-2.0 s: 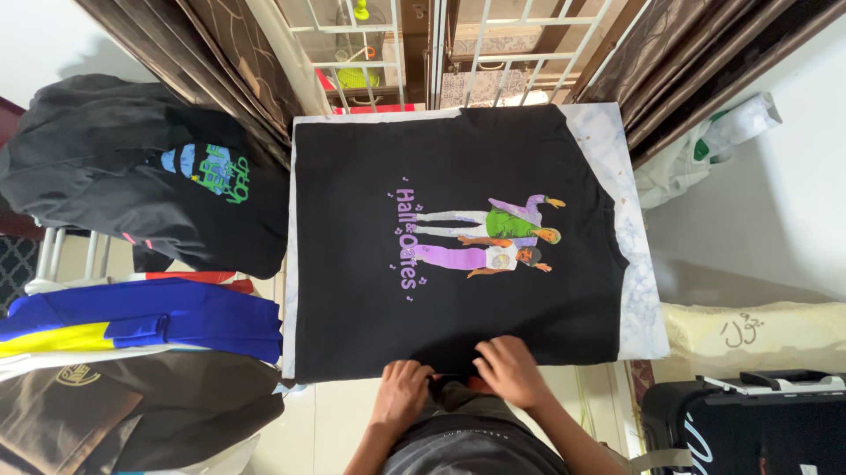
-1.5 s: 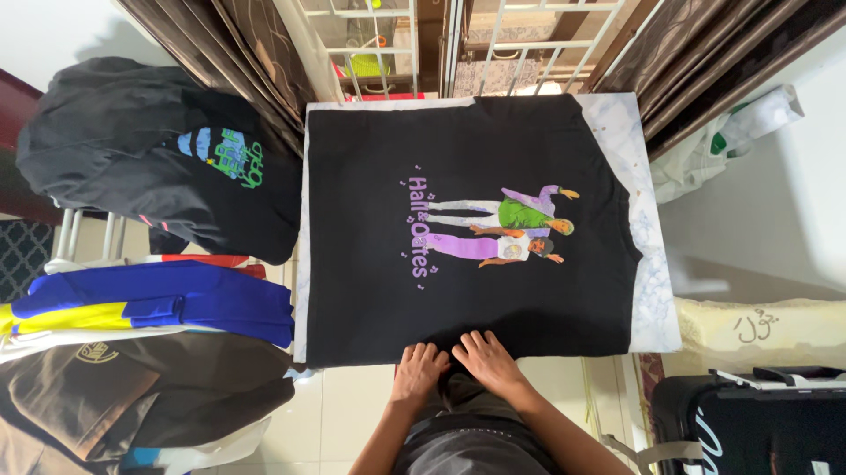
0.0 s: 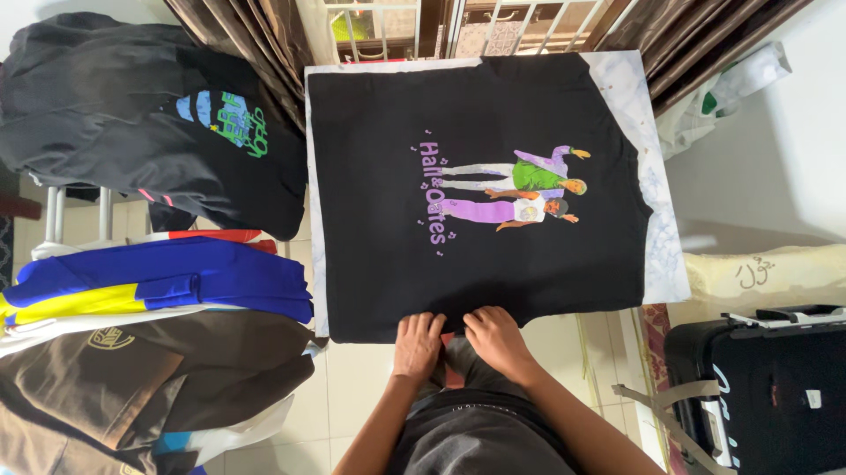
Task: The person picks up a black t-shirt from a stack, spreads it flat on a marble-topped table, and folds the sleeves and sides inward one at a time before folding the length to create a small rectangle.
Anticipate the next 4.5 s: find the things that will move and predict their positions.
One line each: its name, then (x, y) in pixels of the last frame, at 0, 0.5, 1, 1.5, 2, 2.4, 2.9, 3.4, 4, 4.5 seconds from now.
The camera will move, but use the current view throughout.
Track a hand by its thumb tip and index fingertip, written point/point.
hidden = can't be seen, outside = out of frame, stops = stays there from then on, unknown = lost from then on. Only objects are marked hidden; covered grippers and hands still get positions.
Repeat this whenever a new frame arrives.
black Hall & Oates t-shirt: (476, 195) (473, 199) (473, 198) (477, 201) (477, 201) (484, 202) (479, 218) (488, 195) (477, 190) (479, 186)
left hand: (437, 334)/(442, 314) (349, 360)/(359, 337) (339, 362)/(347, 346) (339, 359)/(342, 344) (332, 357)/(337, 343) (328, 359)/(335, 343) (318, 376)/(326, 362) (311, 290)/(308, 295) (328, 245)/(316, 244) (322, 245)/(315, 249)
right hand: (470, 328)/(468, 319) (467, 331)/(469, 322) (605, 322)/(616, 318) (622, 314)/(627, 318) (631, 325)/(634, 318) (648, 337)/(633, 318) (658, 345)/(643, 337) (668, 248)/(656, 239) (630, 209)/(633, 202) (512, 242)/(515, 229)

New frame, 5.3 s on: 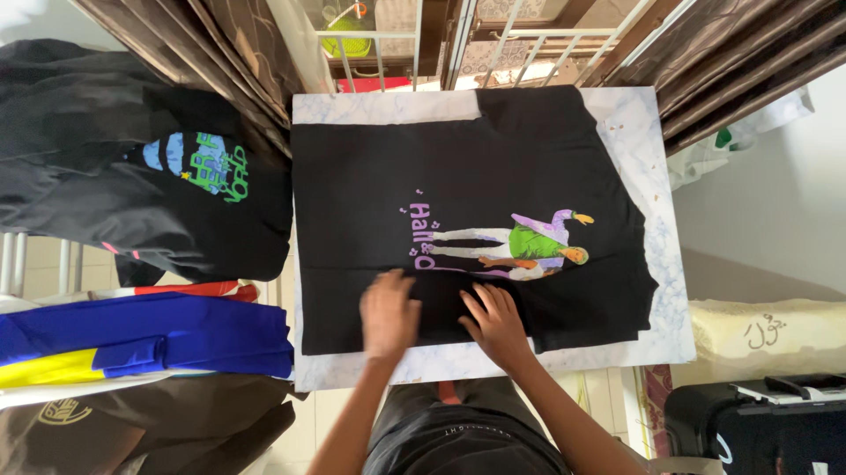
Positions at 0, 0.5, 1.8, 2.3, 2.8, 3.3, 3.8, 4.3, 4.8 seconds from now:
left hand: (414, 304)/(406, 279) (351, 312)/(323, 282) (518, 331)/(505, 298) (520, 324)/(507, 322) (535, 328)/(520, 327) (514, 242)/(516, 251) (492, 243)/(498, 245) (518, 297)/(511, 300) (518, 313)/(501, 308)
right hand: (461, 319)/(464, 292) (453, 335)/(466, 282) (630, 320)/(645, 323) (618, 324)/(630, 323) (610, 330)/(609, 334) (626, 218)/(615, 221) (596, 211)/(589, 218) (616, 290)/(609, 296) (613, 313)/(610, 312)

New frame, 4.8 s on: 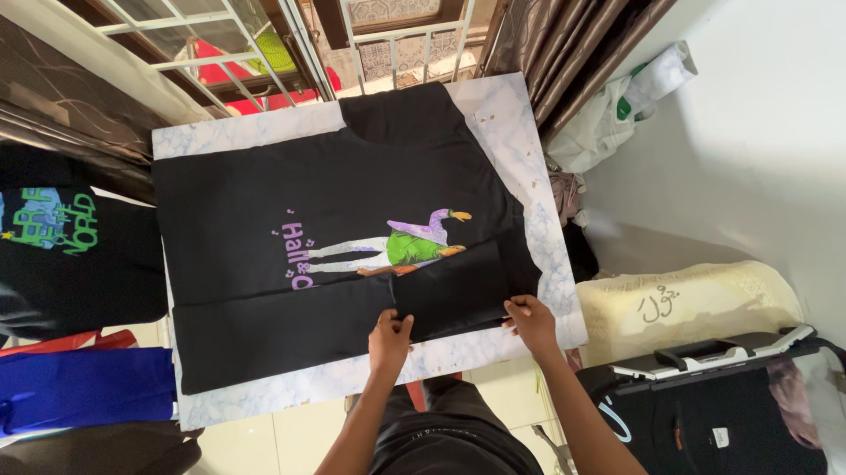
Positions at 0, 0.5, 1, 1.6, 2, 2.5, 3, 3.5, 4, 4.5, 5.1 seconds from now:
left hand: (409, 317)/(396, 313) (393, 276)/(390, 265) (386, 274)/(384, 273) (415, 316)/(409, 280) (415, 323)/(396, 274) (415, 323)/(395, 272) (415, 324)/(395, 274) (403, 318)/(382, 286) (383, 287)/(375, 269) (380, 271)/(378, 266) (395, 274)/(390, 263)
right hand: (508, 303)/(509, 301) (493, 245)/(499, 249) (495, 241)/(499, 247) (454, 272)/(455, 263) (450, 288)/(450, 254) (411, 314)/(413, 279) (510, 303)/(531, 271) (449, 322)/(458, 287) stops

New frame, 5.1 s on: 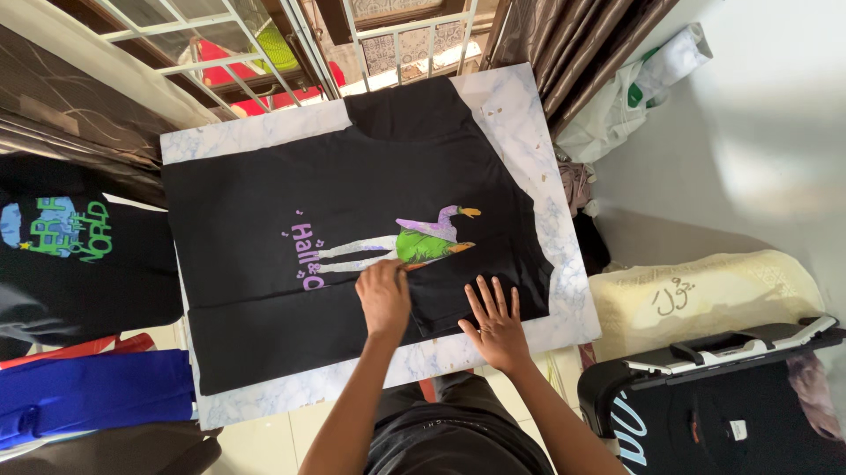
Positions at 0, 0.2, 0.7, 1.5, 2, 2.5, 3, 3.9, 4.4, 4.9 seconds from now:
left hand: (406, 274)/(400, 263) (444, 319)/(426, 278) (440, 326)/(417, 275) (445, 327)/(419, 274) (438, 327)/(414, 282) (322, 352)/(270, 333) (311, 341)/(268, 331) (248, 235)/(231, 202) (213, 182)/(205, 153) (205, 172)/(206, 153)
right hand: (460, 323)/(468, 287) (461, 323)/(470, 287) (420, 301)/(425, 266) (470, 302)/(479, 265) (515, 308)/(537, 275) (479, 319)/(490, 275) (478, 320)/(491, 279) (446, 216)/(446, 180) (428, 124)/(426, 94) (435, 89)/(421, 78)

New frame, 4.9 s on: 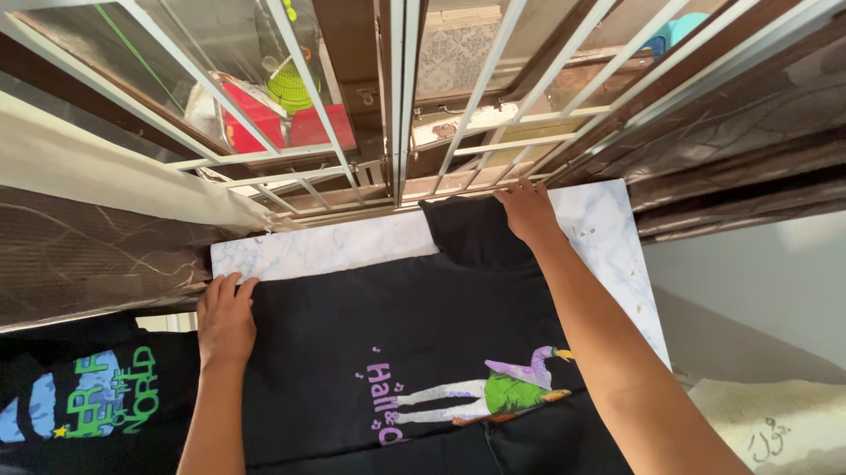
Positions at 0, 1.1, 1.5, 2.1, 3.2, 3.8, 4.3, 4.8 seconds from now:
black Hall & Oates t-shirt: (416, 376) (435, 457) outside outside outside (447, 460) stops
left hand: (250, 302)/(253, 279) (205, 420)/(213, 406) outside outside outside (416, 415)/(399, 375) (273, 422)/(239, 395) (278, 430)/(242, 401)
right hand: (515, 207)/(499, 192) (609, 366)/(608, 350) (607, 454)/(601, 440) (616, 472)/(603, 451) (493, 468)/(489, 457) (426, 455)/(438, 385) (419, 442)/(436, 381) (417, 441)/(434, 382)

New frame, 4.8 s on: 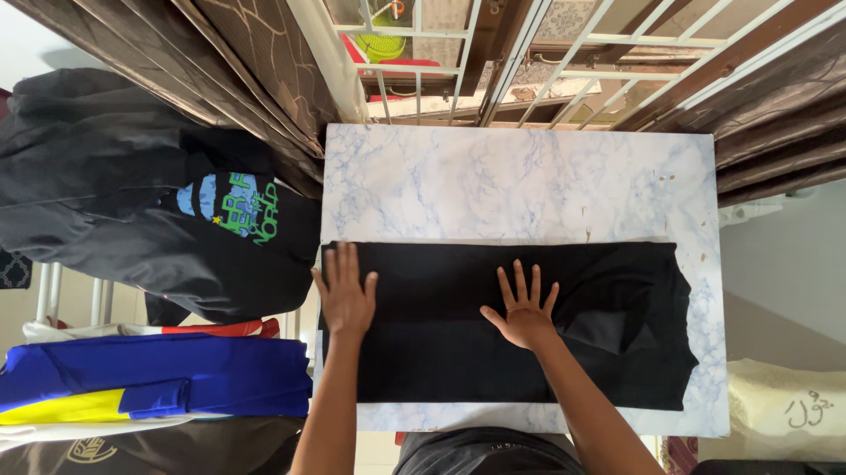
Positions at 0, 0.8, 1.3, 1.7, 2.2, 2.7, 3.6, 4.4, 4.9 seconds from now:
black Hall & Oates t-shirt: (505, 325) (499, 327) (478, 323) (483, 328) (487, 337) (492, 327) (503, 329) (502, 332) (532, 341)
left hand: (375, 272)/(352, 244) (464, 280)/(447, 244) (529, 294)/(556, 255) (523, 295)/(555, 259) (531, 290)/(555, 262) (531, 293)/(556, 262) (537, 296)/(556, 262) (585, 317)/(574, 299) (587, 334)/(581, 319)
right hand: (481, 310)/(501, 271) (542, 305)/(549, 285) (655, 303)/(653, 301) (630, 275)/(638, 281) (650, 294)/(648, 298) (655, 248)/(659, 257) (676, 280)/(684, 267) (635, 325)/(640, 322) (686, 368)/(680, 352)

